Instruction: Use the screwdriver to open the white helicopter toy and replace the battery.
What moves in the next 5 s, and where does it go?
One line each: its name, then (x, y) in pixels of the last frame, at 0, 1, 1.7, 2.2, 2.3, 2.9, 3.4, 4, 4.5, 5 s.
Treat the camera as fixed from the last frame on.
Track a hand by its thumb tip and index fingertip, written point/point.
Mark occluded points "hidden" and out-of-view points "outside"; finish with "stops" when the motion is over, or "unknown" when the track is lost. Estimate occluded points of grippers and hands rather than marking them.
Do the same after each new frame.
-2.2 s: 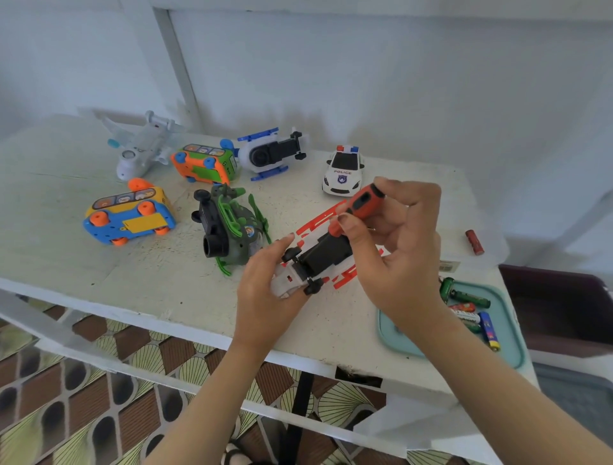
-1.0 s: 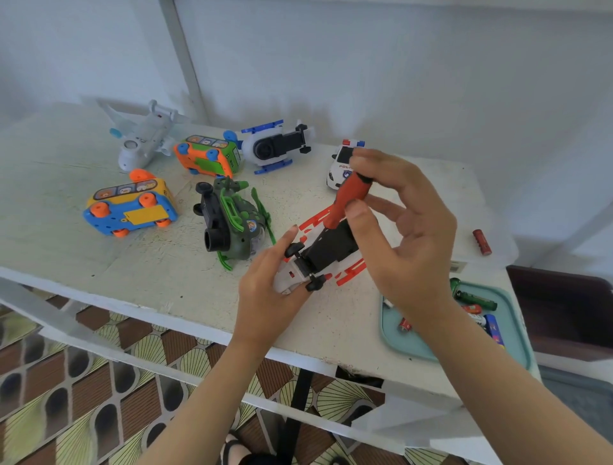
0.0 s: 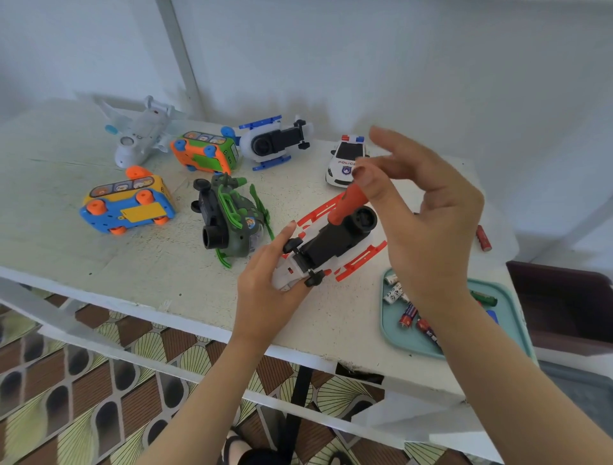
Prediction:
red-handled screwdriver: (349, 201) (344, 206) (349, 202) (351, 205) (353, 201) (345, 209) (351, 207) (355, 202) (361, 206) (355, 205)
right hand: (362, 164)/(371, 136) (356, 168)/(362, 139) (371, 171)/(360, 153) (365, 172)/(360, 145) (375, 177)/(356, 152) (354, 179)/(348, 154) (350, 187)/(350, 158) (370, 190)/(362, 155) (380, 186)/(373, 160) (367, 191)/(362, 155)

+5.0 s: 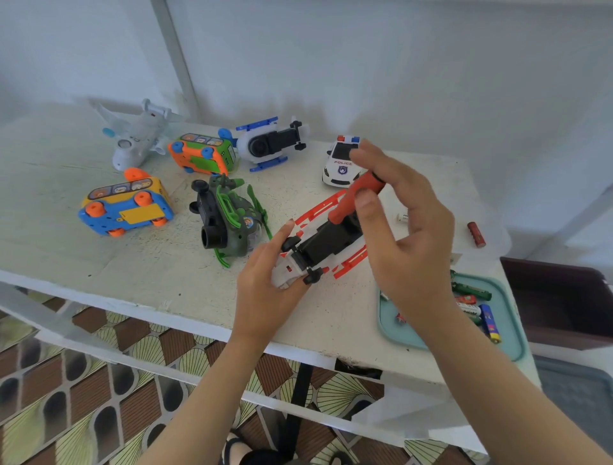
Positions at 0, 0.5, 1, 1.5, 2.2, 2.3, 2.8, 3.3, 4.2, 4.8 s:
white toy helicopter with red skids: (321, 244) (319, 239) (312, 232) (311, 231) (312, 231) (313, 231) (317, 236) (351, 197) (426, 185) (421, 184)
red-handled screwdriver: (351, 201) (366, 214) (377, 265) (361, 280) (408, 238) (415, 234) (413, 246) (468, 240) (499, 238) (511, 246)
white battery: hidden hidden hidden hidden (311, 237) (312, 237) (315, 241) (356, 204) (431, 194) (426, 193)
blue and red battery: hidden hidden hidden hidden (305, 230) (306, 230) (309, 235) (352, 194) (430, 185) (425, 184)
left hand: (315, 271)/(287, 221) (312, 271)/(283, 222) (308, 259)/(274, 220) (309, 260)/(271, 219) (302, 262)/(284, 254) (303, 263)/(286, 251) (309, 260)/(289, 238) (328, 215)/(321, 186) (407, 195)/(404, 175) (403, 194)/(396, 175)
right hand: (362, 187)/(357, 153) (361, 221)/(367, 193) (370, 266)/(356, 260) (354, 282)/(350, 277) (399, 238)/(397, 231) (407, 233)/(405, 221) (405, 244)/(402, 232) (464, 237)/(456, 233) (493, 232)/(476, 237) (508, 239)/(492, 243)

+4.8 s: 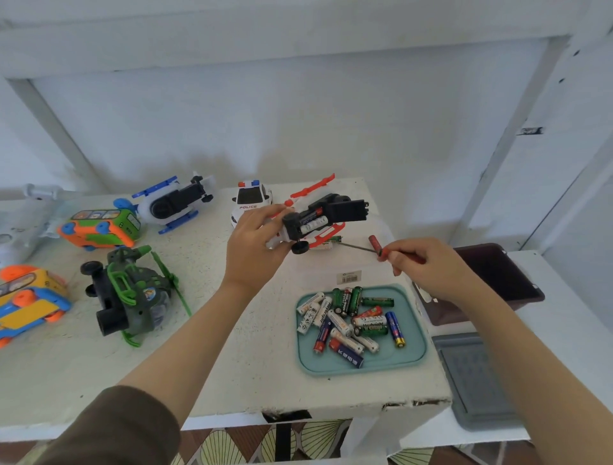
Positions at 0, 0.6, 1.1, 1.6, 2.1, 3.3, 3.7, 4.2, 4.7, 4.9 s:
white toy helicopter with red skids: (308, 217) (315, 219) (317, 217) (315, 210) (318, 213) (318, 218) (319, 219) (322, 220) (323, 209) (318, 209)
red-handled screwdriver: (391, 255) (381, 247) (384, 240) (388, 232) (382, 239) (388, 238) (380, 239) (388, 254) (350, 254) (352, 260)
white battery: (314, 224) (328, 231) hidden hidden hidden (312, 253) stops
green battery: hidden hidden hidden hidden hidden (316, 220) (318, 221) (322, 222) (323, 209) (320, 212)
left hand: (293, 230)/(286, 213) (296, 235)/(301, 218) (293, 229)/(298, 213) (298, 228)/(292, 207) (299, 232)/(296, 212) (295, 232)/(295, 213) (296, 236)/(296, 214) (301, 236)/(300, 214) (302, 232)/(299, 208) (294, 236)/(294, 211)
right hand: (387, 249)/(376, 256) (371, 239)/(365, 248) (374, 228)/(372, 238) (384, 224)/(378, 235) (377, 235)/(365, 238) (381, 229)/(377, 240) (376, 233)/(367, 241) (380, 244)/(368, 251) (349, 247)/(345, 259) (350, 252)/(350, 271)

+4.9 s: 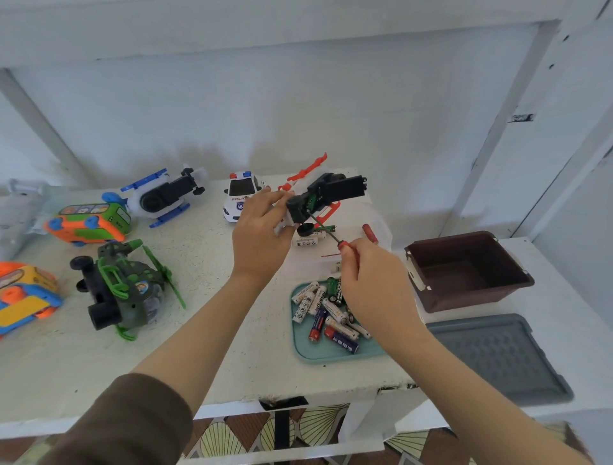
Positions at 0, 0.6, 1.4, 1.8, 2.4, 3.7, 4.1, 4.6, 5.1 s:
white toy helicopter with red skids: (310, 198) (308, 203) (223, 249) (212, 281) (221, 283) (216, 286) (210, 290) stops
red-handled screwdriver: (345, 247) (373, 250) (308, 311) (271, 354) (259, 360) stops
green battery: (312, 201) (350, 239) stops
white battery with black lettering: (302, 309) (302, 309) (302, 309) (301, 310) (300, 312) (224, 276) (218, 279) (212, 290) (218, 283)
left hand: (287, 226)/(287, 200) (282, 220)/(285, 199) (226, 276)/(208, 267) (223, 312)/(205, 307) (219, 310)/(201, 301) (222, 310)/(179, 283) (218, 312)/(183, 283) (215, 311)/(178, 282) (212, 310)/(176, 282)
right hand: (343, 240)/(343, 259) (372, 238)/(373, 258) (308, 288)/(310, 294) (272, 322)/(292, 329) (299, 313)/(278, 306) (223, 277)/(221, 259) (222, 283)/(212, 273) (215, 291)/(210, 291) (229, 295)/(210, 289)

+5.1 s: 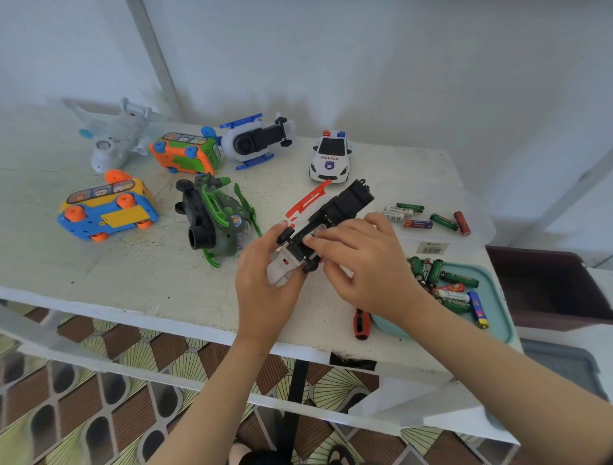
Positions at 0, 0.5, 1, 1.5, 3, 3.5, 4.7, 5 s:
white toy helicopter with red skids: (306, 235) (309, 234) (310, 235) (320, 235) (316, 238) (318, 235) (319, 241) (320, 240)
blue battery with red end: (395, 302) (395, 302) (395, 302) (395, 302) (321, 246) (323, 240) (323, 245) (327, 246)
left hand: (306, 257)/(281, 221) (307, 257)/(283, 220) (309, 258)/(287, 222) (309, 259)/(284, 224) (309, 260)/(290, 224) (310, 260)/(286, 224) (306, 264)/(293, 228) (303, 267)/(297, 229)
right hand: (327, 247)/(309, 236) (328, 247)/(311, 240) (331, 247)/(318, 253) (393, 270)/(374, 268) (337, 252)/(323, 247) (383, 275)/(369, 272) (334, 243)/(326, 223) (330, 243)/(334, 253)

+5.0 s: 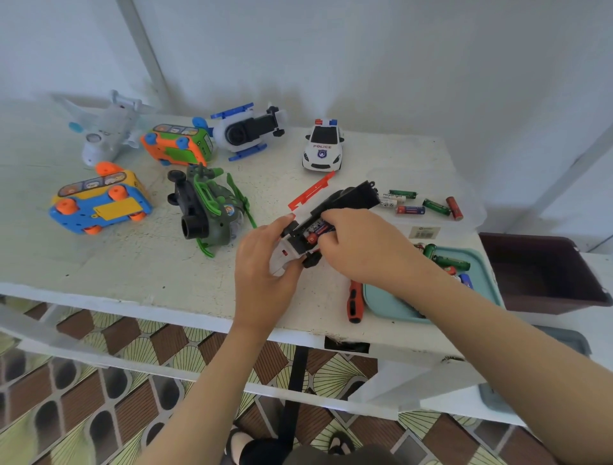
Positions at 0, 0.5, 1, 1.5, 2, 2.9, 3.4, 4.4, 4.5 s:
blue battery with red end: (319, 232) (312, 235) (314, 227) (316, 225) (332, 230) hidden hidden (379, 279) (379, 279)
white battery: hidden hidden (334, 226) hidden hidden hidden hidden hidden (374, 253)
left hand: (297, 254)/(288, 215) (293, 251)/(282, 213) (300, 244)/(279, 209) (301, 245)/(277, 210) stops
right hand: (321, 228)/(326, 238) (316, 233)/(302, 226) (328, 226)/(322, 213) (345, 238)/(339, 226) (327, 237)/(324, 227) (326, 236)/(311, 198) (325, 229)/(305, 205) (363, 224)/(336, 232) (377, 236)/(362, 246)

